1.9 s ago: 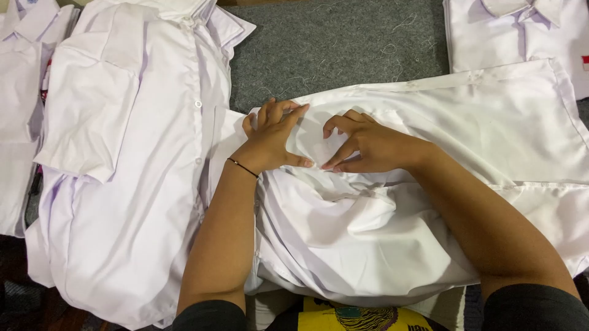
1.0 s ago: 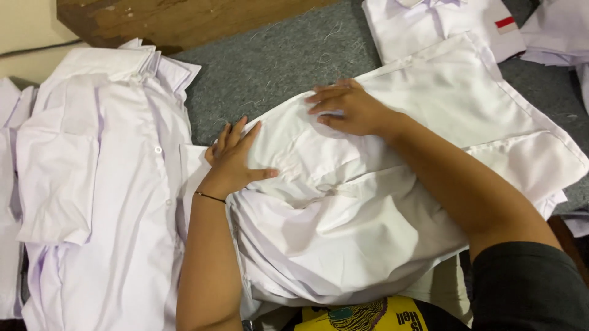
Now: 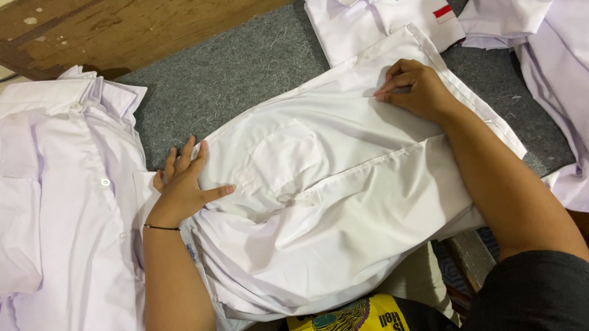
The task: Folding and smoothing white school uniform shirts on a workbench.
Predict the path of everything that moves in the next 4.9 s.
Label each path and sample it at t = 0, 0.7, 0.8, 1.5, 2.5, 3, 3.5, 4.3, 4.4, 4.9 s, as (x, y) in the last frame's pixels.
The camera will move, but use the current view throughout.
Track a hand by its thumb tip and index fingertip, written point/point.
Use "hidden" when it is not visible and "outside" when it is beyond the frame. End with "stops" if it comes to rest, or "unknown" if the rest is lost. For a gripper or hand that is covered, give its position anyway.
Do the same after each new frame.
left hand: (233, 188)/(205, 142) (232, 189)/(205, 142) (234, 191)/(202, 143) (231, 194)/(200, 145) (231, 190)/(202, 144) (231, 189)/(203, 142) (230, 190)/(202, 143) (198, 166)/(189, 150) (206, 166)/(190, 142) (232, 158)/(224, 135)
right hand: (381, 98)/(378, 91) (407, 77)/(400, 72) (385, 104)/(384, 91) (431, 47)/(422, 64) (465, 30)/(455, 58) (380, 103)/(382, 99) (427, 46)/(425, 69) (431, 23)/(433, 17) (431, 31)/(428, 18) (430, 2)/(427, 12)

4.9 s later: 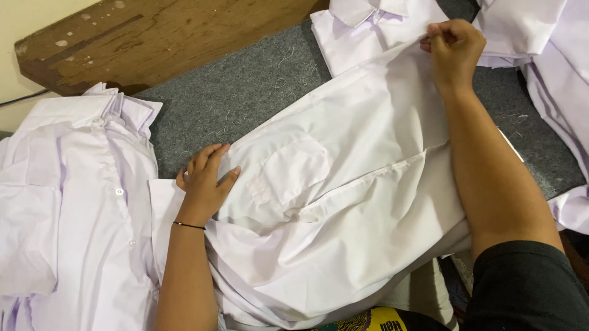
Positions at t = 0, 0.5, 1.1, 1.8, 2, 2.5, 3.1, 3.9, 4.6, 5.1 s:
white short-sleeved uniform shirt with pocket crest: (331, 188) (331, 190) (328, 190) (328, 193) (329, 193) (327, 189) (334, 180) (327, 180) (324, 185) (315, 181)
left hand: (236, 171)/(230, 149) (236, 170)/(229, 147) (234, 169)/(229, 146) (234, 169)/(228, 147) (232, 172)/(222, 148) (160, 170)/(161, 170) (255, 205)/(259, 175) (256, 236)/(263, 215) (249, 237)/(258, 220) (244, 237)/(252, 219)
right hand: (430, 24)/(428, 34) (429, 27)/(430, 33) (433, 36)/(431, 37) (471, 30)/(465, 28) (425, 34)/(440, 29) (441, 24)/(445, 28) (327, 144)/(316, 125) (261, 188)/(260, 181) (229, 136)/(233, 136) (193, 118)/(195, 124)

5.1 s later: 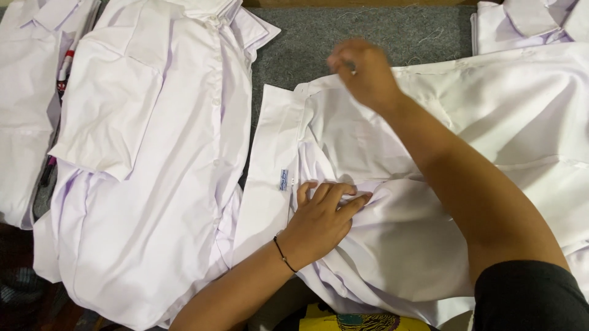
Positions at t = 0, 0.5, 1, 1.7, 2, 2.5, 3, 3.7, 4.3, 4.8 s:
white short-sleeved uniform shirt with pocket crest: (423, 184) (423, 184) (423, 184) (423, 184) (423, 184) (426, 180) (424, 181) (431, 180) (435, 186) (431, 190)
left hand: (344, 210)/(367, 197) (344, 212)/(363, 199) (343, 212)/(363, 198) (338, 211)/(360, 196) (343, 212)/(360, 196) (323, 201)/(319, 171) (315, 210)/(323, 186) (356, 228)/(358, 187) (383, 231)/(389, 219) (380, 237)/(380, 230)
right hand: (334, 63)/(333, 71) (280, 141)/(279, 129) (280, 132)/(284, 133) (328, 34)/(336, 47) (310, 137)/(307, 138) (324, 162)/(319, 140) (320, 173)/(313, 163) (422, 158)/(418, 150) (432, 191)/(425, 185) (440, 205)/(439, 197)

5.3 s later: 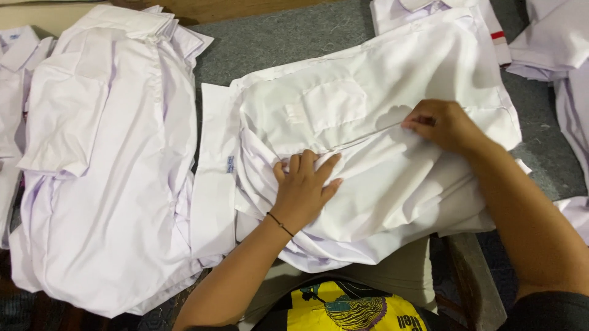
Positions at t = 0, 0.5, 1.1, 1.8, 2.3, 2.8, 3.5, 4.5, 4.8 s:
white short-sleeved uniform shirt with pocket crest: (359, 152) (363, 149) (357, 152) (357, 168) (353, 166) (355, 160) (350, 153) (346, 165) (341, 174)
left hand: (337, 182)/(336, 156) (330, 178)/(333, 155) (221, 131)/(213, 121) (152, 180)/(189, 181) (213, 118)/(209, 95) (226, 92)/(220, 93) (218, 139)/(212, 116) (169, 212)/(204, 204) (164, 233)/(196, 228)
right hand: (405, 127)/(406, 122) (496, 90)/(490, 93) (501, 54)/(515, 53) (559, 109)/(555, 116) (505, 91)/(507, 68) (529, 70)/(533, 65) (495, 95)/(518, 103) (504, 124)/(519, 124) (489, 152)/(506, 143)

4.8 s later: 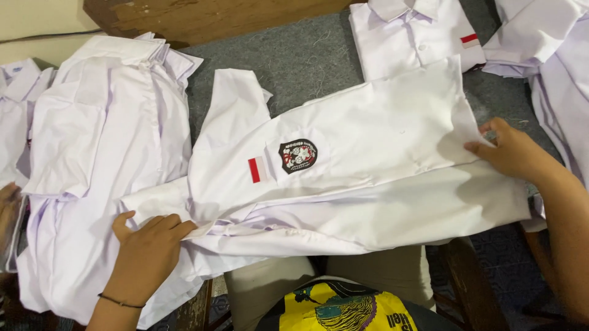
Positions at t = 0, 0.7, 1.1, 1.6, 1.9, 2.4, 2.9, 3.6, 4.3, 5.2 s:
white short-sleeved uniform shirt with pocket crest: (331, 177) (326, 184) stops
left hand: (160, 243)/(190, 236) (298, 219)/(303, 183) (330, 181)/(321, 153) (324, 180)/(317, 153) (322, 180)/(315, 153) (322, 180)/(315, 154) (321, 180)/(315, 152) (322, 179)/(318, 151) (325, 183)/(318, 155) (354, 99)/(351, 98)
right hand: (466, 146)/(483, 137) (410, 155)/(410, 142) (404, 138)/(405, 130) (330, 91)/(320, 62) (339, 143)/(340, 135) (331, 109)/(330, 109) (353, 81)/(361, 86) (350, 76)/(351, 81) (359, 72)/(357, 77) (362, 75)/(363, 79)

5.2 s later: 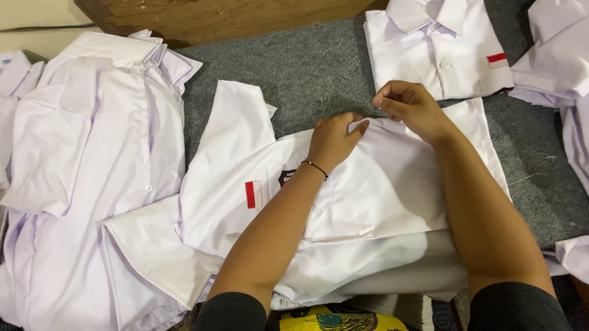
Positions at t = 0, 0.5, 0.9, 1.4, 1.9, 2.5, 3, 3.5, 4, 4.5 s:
left hand: (366, 125)/(362, 123) (364, 125)/(362, 124) (361, 126)/(356, 129) (354, 130)/(353, 133) (353, 128)/(352, 129) (357, 127)/(355, 127) (354, 127)/(354, 128) (352, 130)/(354, 127) (355, 136)/(355, 125) (352, 131)/(354, 130)
right hand: (377, 101)/(377, 105) (370, 130)/(368, 136) (369, 113)/(364, 110) (366, 120)/(366, 129) (368, 116)/(368, 120) (364, 120)/(369, 124) (363, 122)/(368, 123) (366, 116)/(369, 121) (356, 133)/(354, 134) (371, 116)/(371, 121)

